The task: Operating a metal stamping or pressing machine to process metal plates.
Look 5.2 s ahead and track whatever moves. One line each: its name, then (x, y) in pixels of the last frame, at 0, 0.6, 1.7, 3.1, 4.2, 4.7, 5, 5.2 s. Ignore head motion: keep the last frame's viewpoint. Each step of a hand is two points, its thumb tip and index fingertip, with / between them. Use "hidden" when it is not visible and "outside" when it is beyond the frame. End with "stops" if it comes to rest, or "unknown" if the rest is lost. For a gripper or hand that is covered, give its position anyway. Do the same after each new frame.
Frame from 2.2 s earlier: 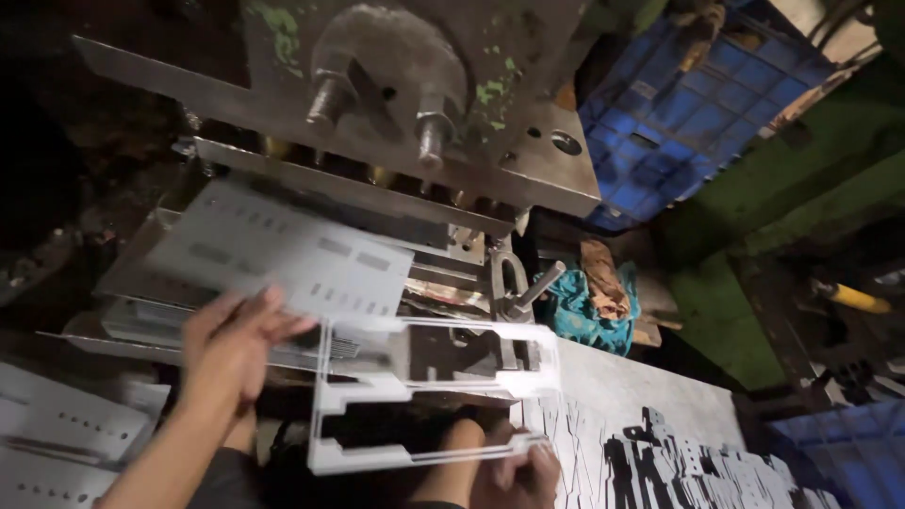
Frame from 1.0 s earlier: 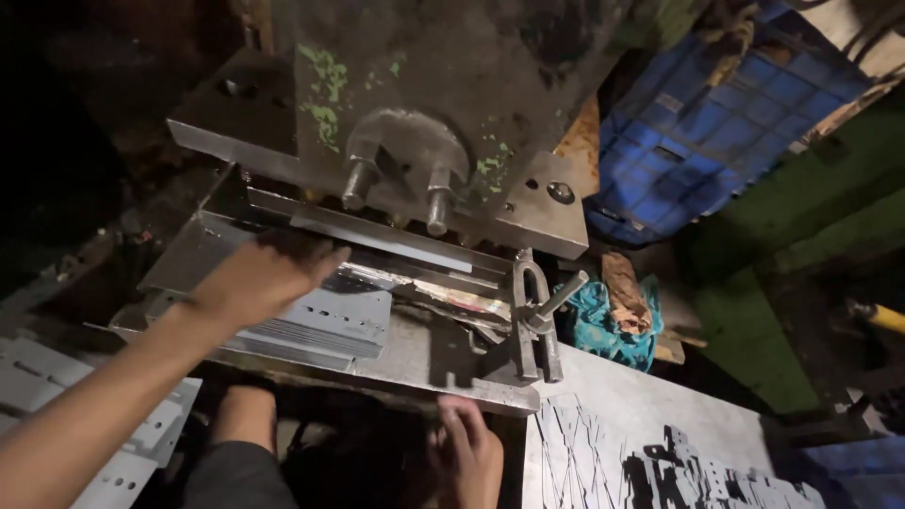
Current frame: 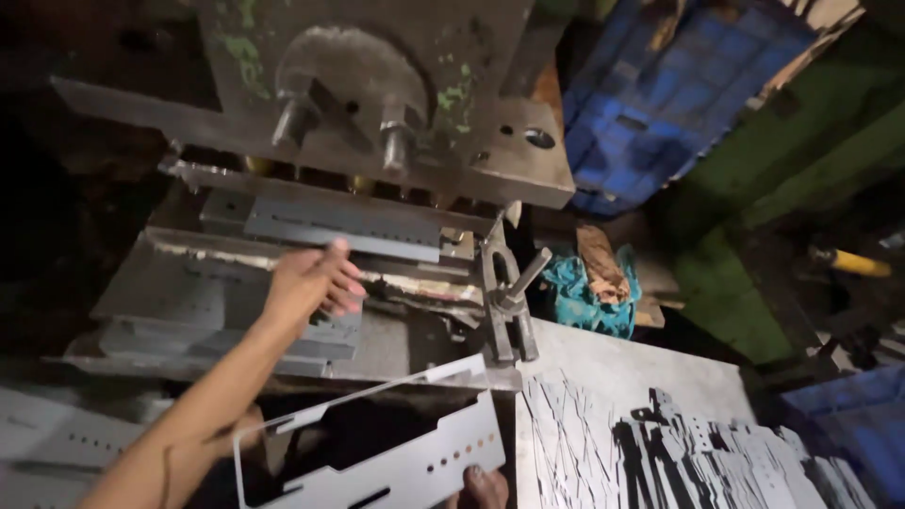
gray perforated metal plate: (375, 441) (355, 385) (353, 233) hidden hidden hidden hidden hidden
gray perforated metal plate: (344, 229) (360, 227) (411, 441) (354, 235) hidden hidden hidden hidden
gray perforated metal plate: (226, 297) (226, 297) (226, 297) (244, 285) (319, 236) (353, 219) stops
left hand: (340, 245)/(351, 277) (293, 349)/(325, 325) (385, 422)/(419, 406) (291, 339)/(322, 294) (305, 266)/(316, 266) (319, 339)/(347, 305) (270, 301)/(297, 273) (257, 287)/(268, 264)
right hand: (479, 454)/(463, 428) (426, 299)/(402, 305) (494, 414)/(468, 404) (488, 467)/(468, 456) unknown

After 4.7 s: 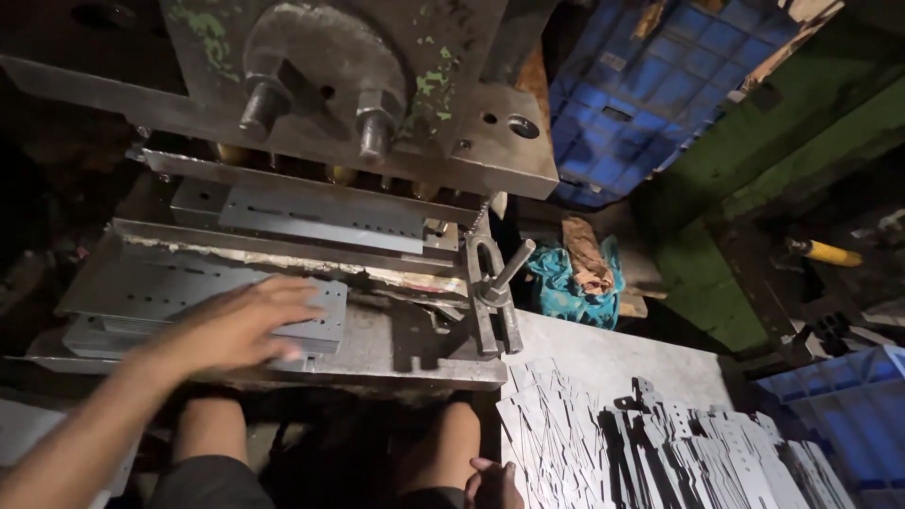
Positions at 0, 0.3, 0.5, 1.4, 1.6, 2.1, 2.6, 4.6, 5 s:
gray perforated metal plate: (322, 219) (322, 219) (322, 219) (346, 444) (371, 443) (258, 362) (320, 226) hidden hidden
gray perforated metal plate: (209, 294) (212, 297) (207, 289) (317, 223) (320, 226) (320, 226) (352, 399) (320, 239) (347, 252)
gray perforated metal plate: hidden hidden hidden (179, 293) (179, 293) (179, 293) (179, 293) (213, 306) (245, 379)
left hand: (297, 344)/(324, 308) (244, 310)/(271, 279) (228, 296)/(238, 271) (311, 234)/(329, 256) (372, 352)/(400, 353) (222, 372)/(241, 324) (300, 229)/(320, 241) (242, 297)/(255, 273) (213, 411)/(233, 395)

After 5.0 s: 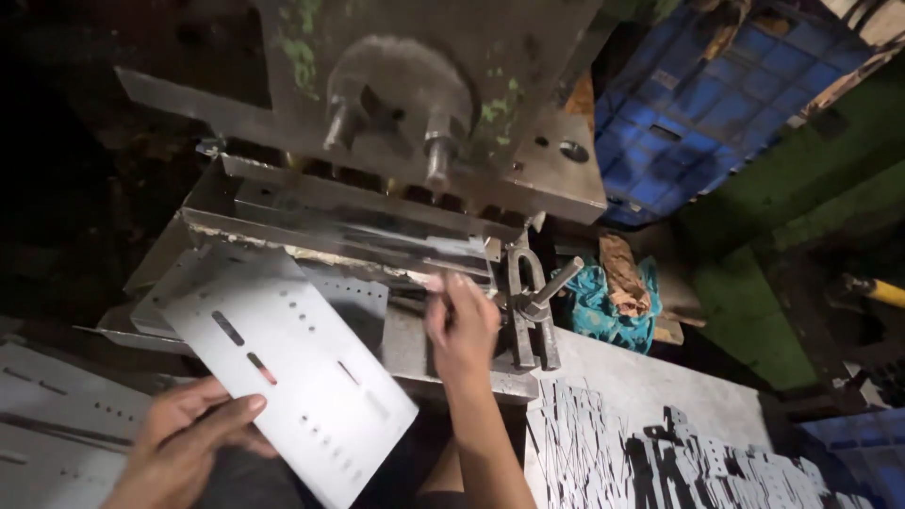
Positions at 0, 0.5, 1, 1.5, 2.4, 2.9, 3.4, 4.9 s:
gray perforated metal plate: (287, 368) (360, 216) (378, 225) (378, 225) (379, 242) (415, 450) (392, 427) (373, 214)
gray perforated metal plate: hidden (262, 293) (286, 299) (234, 358) (216, 305) (381, 220) (374, 217) (412, 424)
left hand: (254, 395)/(272, 381) (362, 228)/(373, 252) (306, 307)/(321, 288) (220, 393)/(219, 366) (207, 352)/(220, 360) (377, 233)/(390, 249) (334, 412)/(374, 380) (350, 221)/(365, 232)

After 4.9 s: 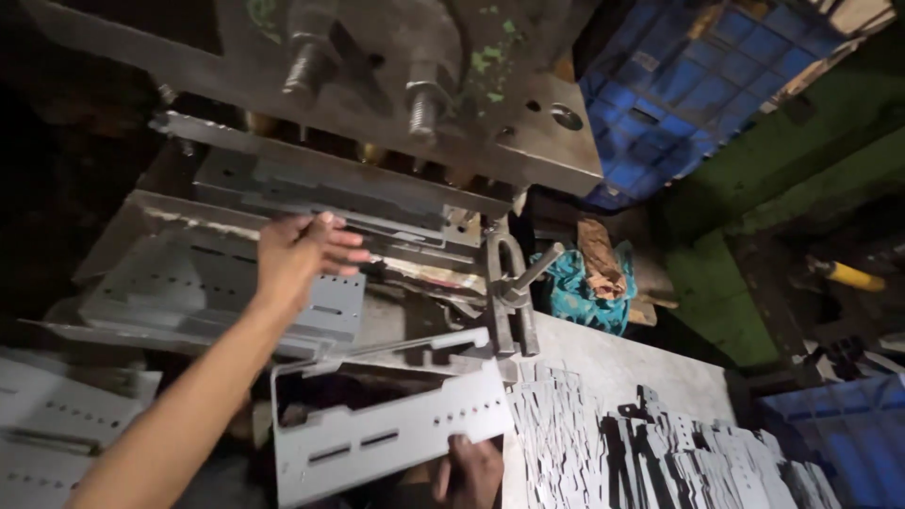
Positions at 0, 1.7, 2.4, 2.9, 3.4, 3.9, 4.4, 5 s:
gray perforated metal plate: (392, 421) (345, 232) (410, 261) hidden hidden hidden hidden hidden
gray perforated metal plate: (233, 287) (257, 295) (164, 280) (345, 207) (355, 216) (355, 216) (373, 424) (401, 430)
gray perforated metal plate: hidden hidden hidden (230, 287) (242, 287) (167, 309) (336, 206) (345, 205)
left hand: (326, 213)/(342, 225) (254, 322)/(280, 285) (199, 350)/(202, 338) (346, 214)/(358, 236) (267, 308)/(290, 282) (160, 357)/(152, 346) (329, 217)/(343, 228) (360, 416)/(401, 396)
right hand: (472, 440)/(452, 437) (491, 499)/(473, 490) (440, 328)/(432, 319) unknown

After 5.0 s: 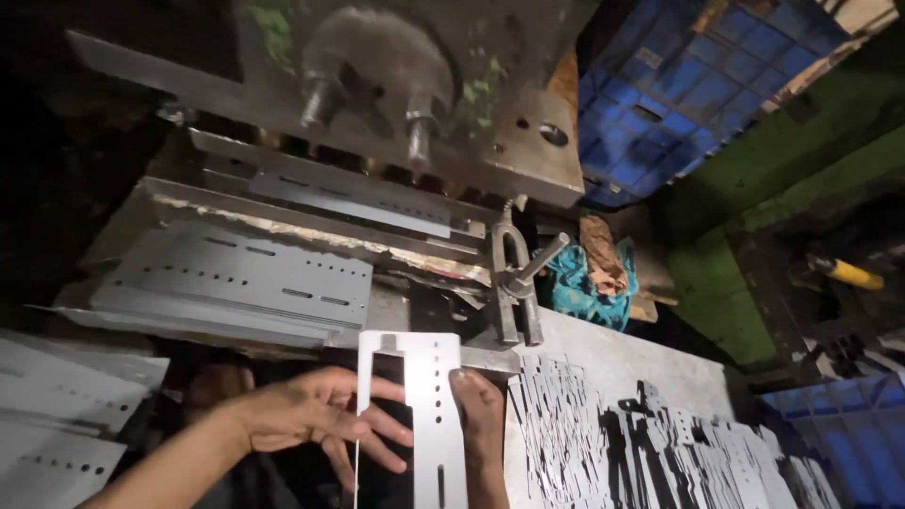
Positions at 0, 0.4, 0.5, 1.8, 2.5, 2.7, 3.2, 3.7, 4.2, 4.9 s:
gray perforated metal plate: (410, 431) (258, 337) (241, 317) (355, 210) (472, 413) (458, 400) hidden hidden hidden hidden
gray perforated metal plate: (351, 202) (351, 202) (352, 209) (289, 331) (334, 203) (345, 207) (353, 204) (353, 204) (375, 244) hidden
gray perforated metal plate: (243, 274) (243, 274) (243, 274) (243, 274) (243, 274) (243, 274) (243, 274) (265, 271) (229, 264) (340, 193)
left hand: (368, 417)/(410, 396) (238, 373)/(261, 328) (205, 347)/(227, 303) (250, 338)/(269, 300) (297, 220)/(323, 229) (328, 197)/(345, 221) (290, 324)/(318, 279) (233, 310)/(252, 283) (232, 312)/(244, 299) (279, 315)/(297, 278)
right hand: (468, 375)/(452, 386) (413, 266)/(408, 259) (410, 232)/(397, 232) (430, 231)/(412, 231) (559, 469)/(538, 466) (556, 470)/(534, 468) unknown

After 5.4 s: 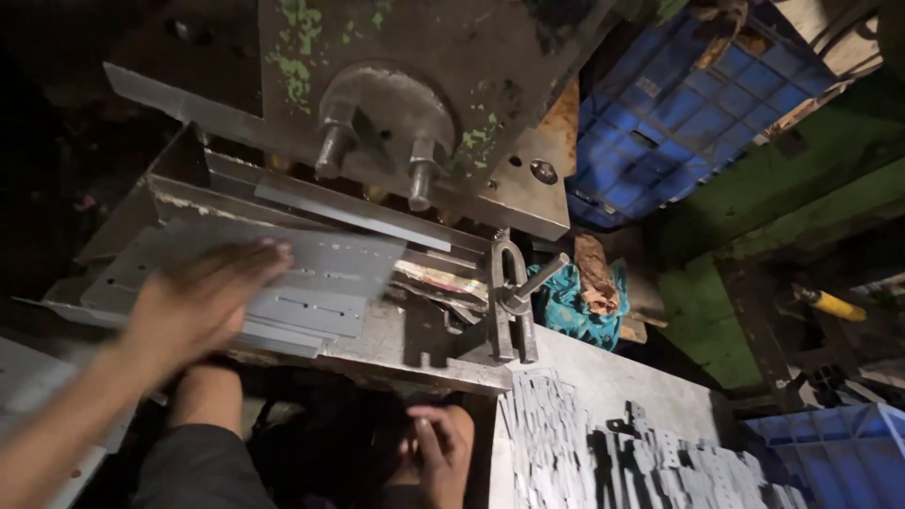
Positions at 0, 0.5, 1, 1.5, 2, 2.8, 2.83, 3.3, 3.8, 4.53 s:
gray perforated metal plate: (353, 213) (354, 238) (413, 445) (410, 446) (230, 347) (356, 219) (368, 215) (373, 216) (369, 221) (366, 229)
gray perforated metal plate: (262, 279) (168, 322) (378, 219) (372, 222) (363, 234) hidden hidden hidden hidden (254, 329)
left hand: (257, 284)/(278, 259) (153, 377)/(162, 368) (380, 230)/(389, 248) (373, 412)/(408, 398) (155, 355)/(180, 325) (295, 250)/(318, 238) (321, 236)/(342, 236) (366, 218)/(381, 243) (391, 313)/(406, 339) (222, 369)/(231, 322)
right hand: (424, 422)/(415, 415) (430, 276)/(412, 283) (496, 460)/(466, 463) (461, 388)/(442, 407) (435, 256)/(413, 266) unknown

